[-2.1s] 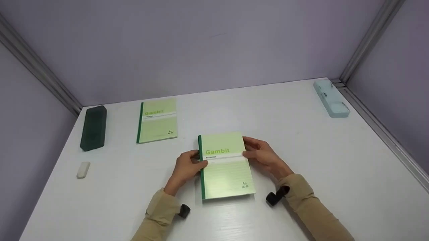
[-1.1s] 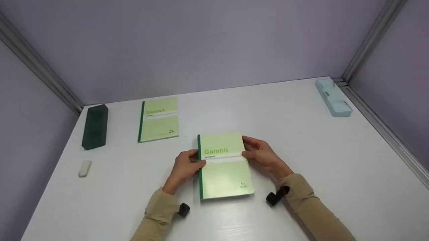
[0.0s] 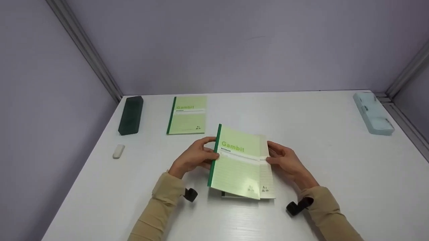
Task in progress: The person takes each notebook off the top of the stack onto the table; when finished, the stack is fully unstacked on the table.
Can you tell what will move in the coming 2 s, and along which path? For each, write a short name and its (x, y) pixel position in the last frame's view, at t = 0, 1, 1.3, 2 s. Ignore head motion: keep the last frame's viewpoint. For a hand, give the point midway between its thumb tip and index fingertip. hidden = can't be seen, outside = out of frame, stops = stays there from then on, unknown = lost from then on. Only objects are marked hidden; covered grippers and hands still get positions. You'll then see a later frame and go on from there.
light green notebook: hidden (236, 146) (237, 136) (229, 106)

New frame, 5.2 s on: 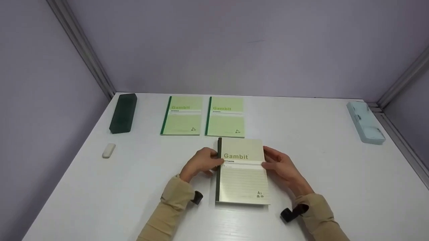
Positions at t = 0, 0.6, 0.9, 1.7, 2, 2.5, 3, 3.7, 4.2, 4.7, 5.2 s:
beige notebook with dark spine: (243, 169) (242, 170) (243, 170) (243, 169) (244, 169) (249, 170) (250, 170) (249, 171) (255, 171) (262, 155) (269, 134)

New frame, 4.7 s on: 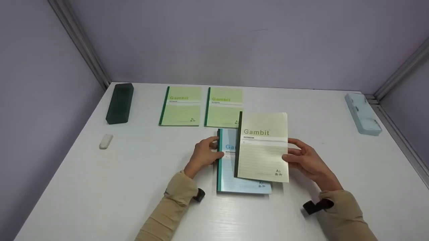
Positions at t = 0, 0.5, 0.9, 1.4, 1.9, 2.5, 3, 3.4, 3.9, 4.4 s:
beige notebook with dark spine: (262, 146) (270, 125) (278, 110) (284, 97) (276, 105) (273, 110) stops
light blue notebook: (230, 162) (230, 162) (230, 162) (230, 162) (230, 162) (230, 162) (230, 162) (230, 162) (230, 162) (241, 156)
right hand: (282, 146) (288, 127) (295, 113) (299, 100) (292, 106) (290, 111) (288, 110) (288, 111) (275, 125) (262, 145)

